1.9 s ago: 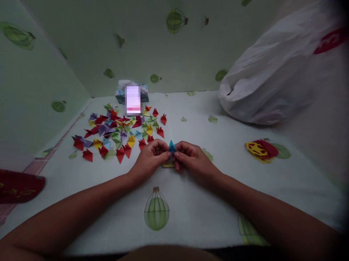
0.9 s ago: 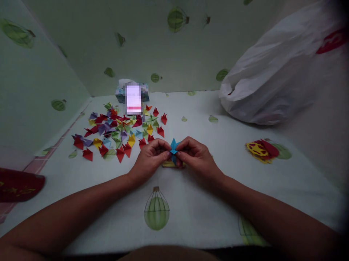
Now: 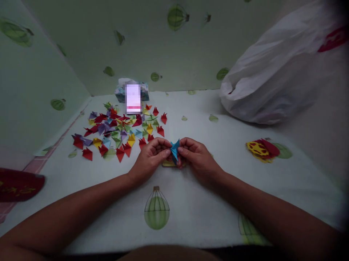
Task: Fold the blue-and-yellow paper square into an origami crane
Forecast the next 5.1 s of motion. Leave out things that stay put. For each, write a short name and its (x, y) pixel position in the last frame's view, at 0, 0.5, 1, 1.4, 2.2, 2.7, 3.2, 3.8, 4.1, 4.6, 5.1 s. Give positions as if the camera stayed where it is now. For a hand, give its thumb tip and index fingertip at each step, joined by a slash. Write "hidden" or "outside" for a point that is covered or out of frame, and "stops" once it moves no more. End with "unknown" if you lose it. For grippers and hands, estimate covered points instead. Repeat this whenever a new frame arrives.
left hand: (173, 150)/(170, 147) (175, 155)/(168, 143) (173, 154)/(168, 146) (176, 153)/(170, 149) (174, 151)/(166, 146) (177, 153)/(173, 159) (180, 157)/(173, 161) (177, 153)/(172, 160) (172, 147)/(169, 156) (176, 153)/(169, 160) (171, 143)/(166, 150)
right hand: (176, 148)/(177, 150) (174, 152)/(178, 150) (174, 155)/(178, 151) (173, 153)/(177, 151) (177, 146)/(178, 148) (174, 148)/(178, 155) (176, 148)/(182, 155) (175, 147)/(182, 153) (178, 142)/(184, 150) (174, 146)/(180, 156) (174, 146)/(178, 151)

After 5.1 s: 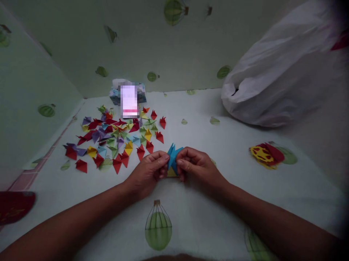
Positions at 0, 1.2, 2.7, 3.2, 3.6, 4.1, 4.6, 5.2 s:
blue origami paper crane: (173, 158) (177, 167) (177, 168) (175, 166) (175, 167) (176, 164) (175, 161) (176, 159)
left hand: (172, 156)/(166, 163) (169, 169)/(169, 171) (169, 171)/(178, 169) (167, 167)/(173, 166) (167, 166)/(175, 166) (175, 169)/(173, 167) (174, 164)/(168, 163) (173, 160)/(172, 160)
right hand: (176, 160)/(179, 163) (181, 166)/(176, 168) (184, 164)/(181, 167) (183, 165)/(179, 165) (183, 164)/(179, 168) (182, 162)/(181, 169) (179, 163)/(176, 165) (178, 159)/(182, 165)

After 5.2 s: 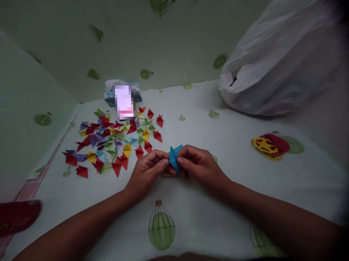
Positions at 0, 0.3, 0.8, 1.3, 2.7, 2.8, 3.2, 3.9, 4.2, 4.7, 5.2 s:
blue origami paper crane: (173, 159) (173, 160) (173, 163) (173, 163) (173, 170) (173, 170) (171, 171) (175, 176) (176, 167) (174, 167) (174, 160)
left hand: (170, 160)/(170, 160) (170, 161)/(170, 160) (174, 165)/(170, 165) (174, 165)/(169, 164) (175, 164)/(168, 171) (175, 164)/(169, 169) (172, 163)/(169, 169) (180, 175)/(171, 180) (178, 169)/(173, 176) (174, 168)/(166, 174) (172, 160)/(168, 163)
right hand: (176, 159)/(180, 164) (176, 160)/(181, 164) (176, 164)/(179, 170) (175, 163)/(176, 168) (171, 163)/(179, 170) (171, 164)/(179, 171) (171, 169)/(179, 176) (170, 165)/(182, 173) (174, 160)/(183, 168) (173, 164)/(179, 170) (177, 156)/(181, 160)

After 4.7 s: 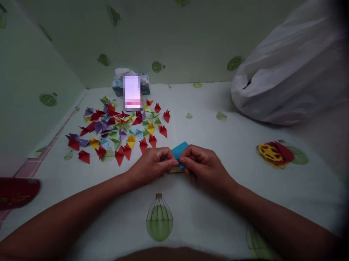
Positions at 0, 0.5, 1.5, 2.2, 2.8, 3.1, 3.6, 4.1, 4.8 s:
left hand: (180, 162)/(170, 168) (178, 154)/(173, 157) (181, 158)/(175, 163) (177, 156)/(172, 153) (175, 154)/(176, 153) (176, 159)/(177, 153) (178, 159)/(176, 156) (177, 160)/(173, 161) (180, 158)/(175, 159)
right hand: (179, 158)/(184, 165) (184, 151)/(188, 156) (177, 158)/(182, 166) (181, 155)/(182, 162) (181, 160)/(181, 149) (183, 158)/(182, 156) (182, 158)/(182, 158) (181, 161)/(186, 163) (179, 159)/(182, 159)

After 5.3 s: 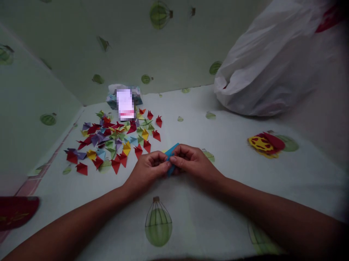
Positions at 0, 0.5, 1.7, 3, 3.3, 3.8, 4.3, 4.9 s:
blue origami paper crane: (171, 165) (171, 168) (168, 157) (168, 162) (169, 160) (172, 162) stops
left hand: (174, 163)/(170, 166) (176, 167)/(168, 168) (169, 160)/(169, 162) (169, 156)/(165, 155) (167, 158)/(164, 156) (170, 159)/(169, 158) (174, 162)/(170, 168) (171, 157)/(165, 166)
right hand: (168, 158)/(175, 162) (171, 150)/(175, 163) (171, 151)/(175, 161) (173, 160)/(171, 163) (171, 152)/(172, 157) (171, 157)/(175, 162) (170, 156)/(177, 159) (169, 154)/(178, 160)

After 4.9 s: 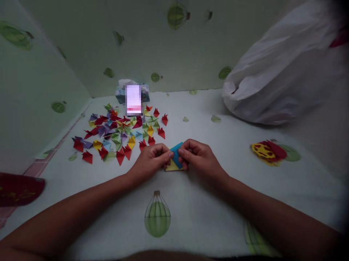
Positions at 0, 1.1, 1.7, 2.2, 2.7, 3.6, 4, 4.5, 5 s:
left hand: (176, 154)/(169, 162) (176, 154)/(173, 158) (177, 156)/(174, 158) (177, 155)/(172, 158) (178, 155)/(173, 159) (178, 154)/(172, 158) (177, 153)/(172, 156) (174, 152)/(170, 154) (170, 151)/(167, 151)
right hand: (175, 151)/(182, 157) (177, 153)/(176, 151) (179, 155)/(175, 154) (177, 158)/(176, 154) (178, 157)/(177, 155) (180, 154)/(180, 159) (180, 153)/(177, 160) (180, 154)/(173, 157) (177, 157)/(169, 156)

